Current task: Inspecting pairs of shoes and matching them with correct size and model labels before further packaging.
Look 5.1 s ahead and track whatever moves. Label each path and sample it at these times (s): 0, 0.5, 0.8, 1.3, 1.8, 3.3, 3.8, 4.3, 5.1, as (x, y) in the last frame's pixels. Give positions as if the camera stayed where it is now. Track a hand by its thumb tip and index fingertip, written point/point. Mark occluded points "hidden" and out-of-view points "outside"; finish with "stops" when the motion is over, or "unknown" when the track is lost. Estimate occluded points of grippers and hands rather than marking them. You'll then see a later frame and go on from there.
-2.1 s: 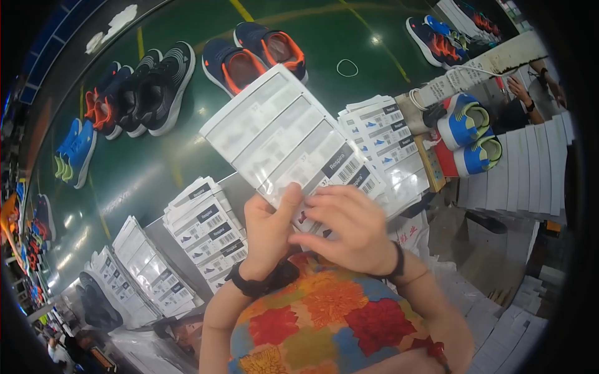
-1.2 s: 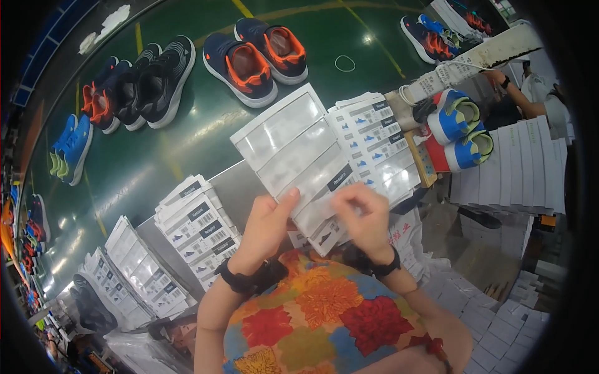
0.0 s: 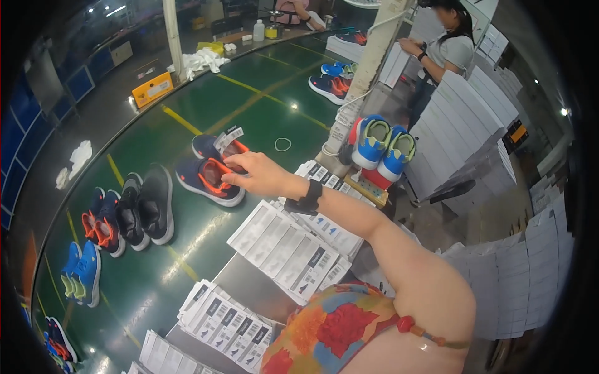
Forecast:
black sneaker, left shoe: (133, 211) (133, 211) (134, 213) (204, 323) (205, 325) (223, 331) (147, 307) (195, 282) (197, 204)
black sneaker, right shoe: (157, 204) (157, 204) (157, 202) (226, 291) (221, 302) (221, 306) (232, 224) (251, 220) (201, 167)
left hand: outside/(140, 363) outside outside (243, 342)/(203, 328) (223, 330)/(205, 320) (196, 308)/(190, 309) (201, 291)/(194, 283) (205, 274)/(214, 261) (255, 268)/(233, 255)
right hand: (225, 180)/(229, 165) (170, 242)/(157, 217) (142, 246)/(145, 228) (289, 347)/(271, 331) (243, 296)/(232, 291) (212, 282)/(216, 280) (301, 175)/(270, 163) (332, 159)/(314, 156) (211, 178)/(206, 163)

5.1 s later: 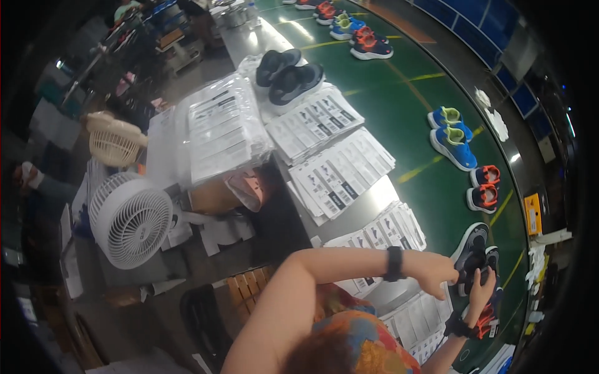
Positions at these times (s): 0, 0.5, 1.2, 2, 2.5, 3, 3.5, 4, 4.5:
black sneaker, left shoe: (470, 254) (477, 271) stops
black sneaker, right shoe: (490, 266) (491, 284) stops
bunch of size 39 label sheets: (223, 126) (230, 139) (229, 117) (215, 106) (216, 105) (220, 106) hidden hidden hidden
size 38 barcode label: hidden hidden (227, 132) (235, 130) (237, 130) (255, 108) (368, 169) (458, 295) (476, 328)
left hand: (438, 297)/(447, 282) (202, 134)/(196, 131) (197, 131)/(204, 125) (199, 122)/(201, 136) (200, 120)/(208, 129) (196, 128)/(199, 136) (295, 140)/(320, 143) (447, 223)/(438, 265) (453, 196)/(476, 174)
right hand: (480, 272)/(488, 269) (367, 207)/(367, 199) (254, 105)/(257, 102) (212, 159)/(214, 150) (218, 160)/(221, 155) (296, 108)/(290, 110) (306, 201)/(329, 184) (464, 320)/(468, 315) (471, 326)/(473, 329)

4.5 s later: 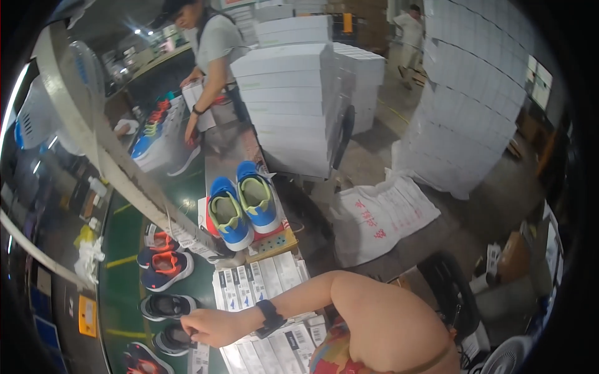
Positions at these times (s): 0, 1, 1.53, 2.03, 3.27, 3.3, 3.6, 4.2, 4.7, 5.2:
small navy and orange sneaker, left shoe: outside outside (135, 359) outside outside outside outside hidden outside outside
small navy and orange sneaker, right shoe: (150, 360) (150, 360) (141, 342) outside outside outside outside outside outside (188, 365)
size 38 barcode label: (198, 355) (140, 283) (150, 284) stops
right hand: (197, 340)/(193, 333) (151, 288)/(145, 268) (157, 372)/(136, 354) outside outside outside outside outside (215, 373)/outside outside/(203, 373)

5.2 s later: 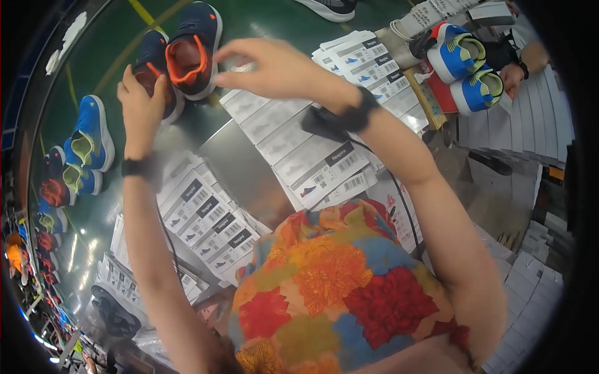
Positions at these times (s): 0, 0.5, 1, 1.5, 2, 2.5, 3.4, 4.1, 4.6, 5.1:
small navy and orange sneaker, left shoe: (157, 77) (234, 1) stops
mostly peeled label sheet: (295, 136) (282, 131) (209, 215) (254, 183) (266, 157) (296, 139) (296, 139) (296, 139) hidden hidden
label sheet with navy shoe pictures: hidden hidden hidden (318, 130) (342, 129) (420, 104) (241, 120) (134, 205) (285, 149) (290, 132)
barcode label with navy shoe picture: hidden hidden hidden (331, 144) (344, 135) (327, 134) (276, 134) (223, 78) outside outside
left hand: (164, 73)/(130, 64) (257, 148)/(242, 144) (186, 191)/(202, 180) (237, 191)/(226, 157) (244, 167)/(223, 137) (310, 187)/(264, 115) (205, 172)/(205, 155) (163, 232)/(120, 222) (286, 175)/(253, 143) (219, 235)/(206, 227)
right hand: (225, 77)/(228, 57) (369, 159)/(374, 155) (353, 178)/(365, 168) (344, 209)/(343, 200) (380, 124)/(380, 120) (441, 110)/(446, 107) (337, 106)/(333, 80) (260, 46)/(265, 39) (283, 29)/outside (288, 139)/(292, 110)

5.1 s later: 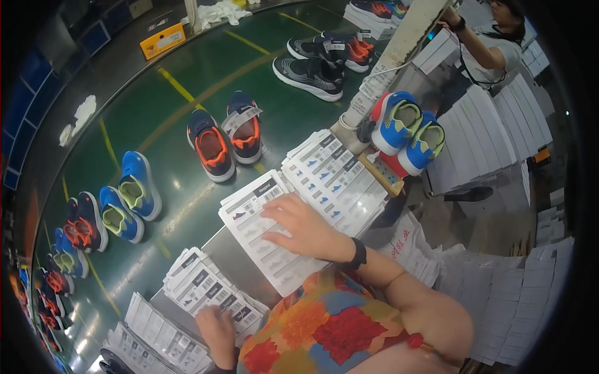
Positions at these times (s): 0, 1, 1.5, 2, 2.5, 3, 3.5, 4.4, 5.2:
blue and lime sneaker, left shoe: (121, 215) (121, 215) (121, 215) (121, 215) (121, 215) (120, 197) (126, 290) (141, 302) (80, 331)
blue and lime sneaker, right shoe: (139, 186) (139, 186) (139, 186) (139, 186) (139, 186) (155, 170) (171, 266) (208, 291) (186, 279)
left hand: (226, 315)/(214, 308) (229, 317)/(226, 314) (231, 319)/(229, 313) (220, 307)/(217, 301) (213, 306)/(206, 298) (176, 201)/(151, 183) (214, 306)/(189, 294) (165, 286)/(166, 286) (142, 346)/(121, 328)
right hand: (268, 235)/(267, 213) (250, 296)/(244, 283) (246, 300)/(240, 286) (265, 256)/(265, 249) (368, 115)/(371, 113) (338, 165)/(341, 156) (242, 300)/(213, 254) (169, 275)/(179, 270) (162, 321)/(158, 279)

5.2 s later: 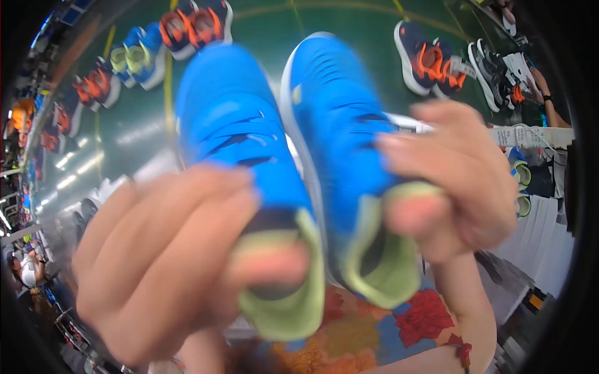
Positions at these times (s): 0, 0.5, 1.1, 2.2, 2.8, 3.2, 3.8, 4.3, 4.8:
blue and lime sneaker, left shoe: (248, 187) (337, 121) (379, 57) (466, 94) stops
blue and lime sneaker, right shoe: (351, 168) (392, 124) (416, 64) stops
bunch of label sheets with blue shoe pictures: (451, 181) (451, 181) (451, 181) (429, 198) (435, 200) (435, 199) (435, 196) (432, 195) (438, 211)
full label sheet with blue shoe pictures: hidden hidden hidden hidden hidden hidden (470, 185) (458, 182) (509, 203)
left hand: (282, 256)/(217, 190) (293, 138)/(300, 106) (363, 63)/(354, 39) (435, 197)/(440, 199) (444, 194)/(453, 197) (443, 192)/(455, 194) (445, 196)/(450, 195) (436, 195)/(448, 194) (446, 195)/(460, 195)
right hand: (391, 225)/(399, 152) (458, 147)/(412, 130) (419, 129)/(421, 111) (458, 230)/(468, 221) (459, 233)/(467, 224) (457, 226)/(464, 229) (476, 231)/(474, 230) (454, 223)/(465, 228) (500, 247)/(507, 244)

